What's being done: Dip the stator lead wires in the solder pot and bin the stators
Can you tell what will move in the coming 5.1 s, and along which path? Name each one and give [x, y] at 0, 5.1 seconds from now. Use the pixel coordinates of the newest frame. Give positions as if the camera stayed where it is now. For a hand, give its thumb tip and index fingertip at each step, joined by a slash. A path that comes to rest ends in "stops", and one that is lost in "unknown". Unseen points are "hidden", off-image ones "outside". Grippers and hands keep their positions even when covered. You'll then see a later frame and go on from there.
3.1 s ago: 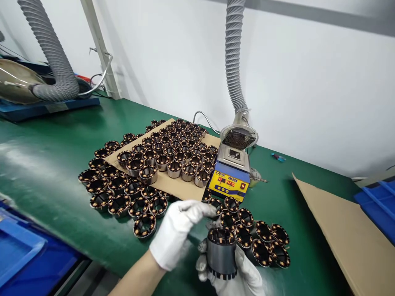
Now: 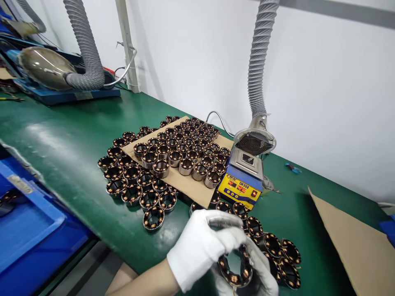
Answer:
copper-wound steel stator: [236, 265] [258, 210]
left hand: [246, 239]/[242, 218] [217, 247]/[218, 240]
right hand: [219, 258]/[244, 247] [249, 208]/[262, 189]

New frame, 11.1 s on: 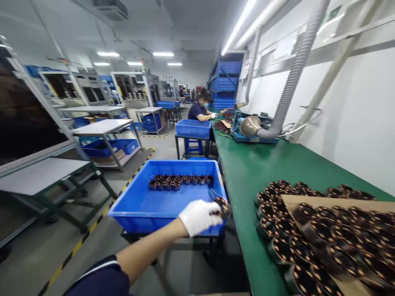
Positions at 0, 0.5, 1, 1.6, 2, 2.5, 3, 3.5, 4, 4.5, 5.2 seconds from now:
copper-wound steel stator: [222, 208] [184, 181] [207, 184] hidden hidden hidden hidden hidden hidden hidden hidden
left hand: [222, 220]/[221, 216] [197, 184]/[194, 185] outside unknown

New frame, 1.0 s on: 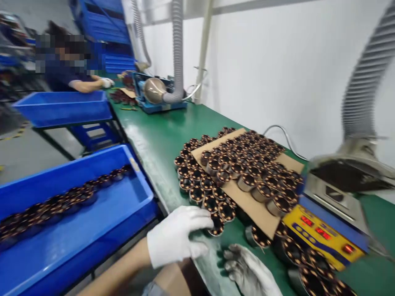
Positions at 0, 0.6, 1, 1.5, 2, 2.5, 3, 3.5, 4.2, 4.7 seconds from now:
copper-wound steel stator: [214, 225] outside outside outside outside outside outside outside outside outside
left hand: [204, 252]/[211, 229] outside outside outside outside outside outside outside outside outside
right hand: [242, 255]/[232, 249] outside/[302, 283] outside outside outside outside outside outside outside outside

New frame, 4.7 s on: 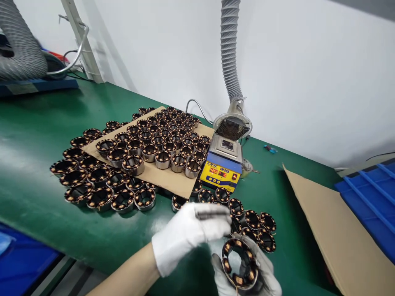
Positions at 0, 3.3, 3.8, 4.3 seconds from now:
copper-wound steel stator: [241, 265] [250, 136] [251, 160] [247, 183]
right hand: [213, 250]/[250, 247] [251, 124]/[248, 127] [237, 160]/[252, 144] [237, 182]/[250, 165]

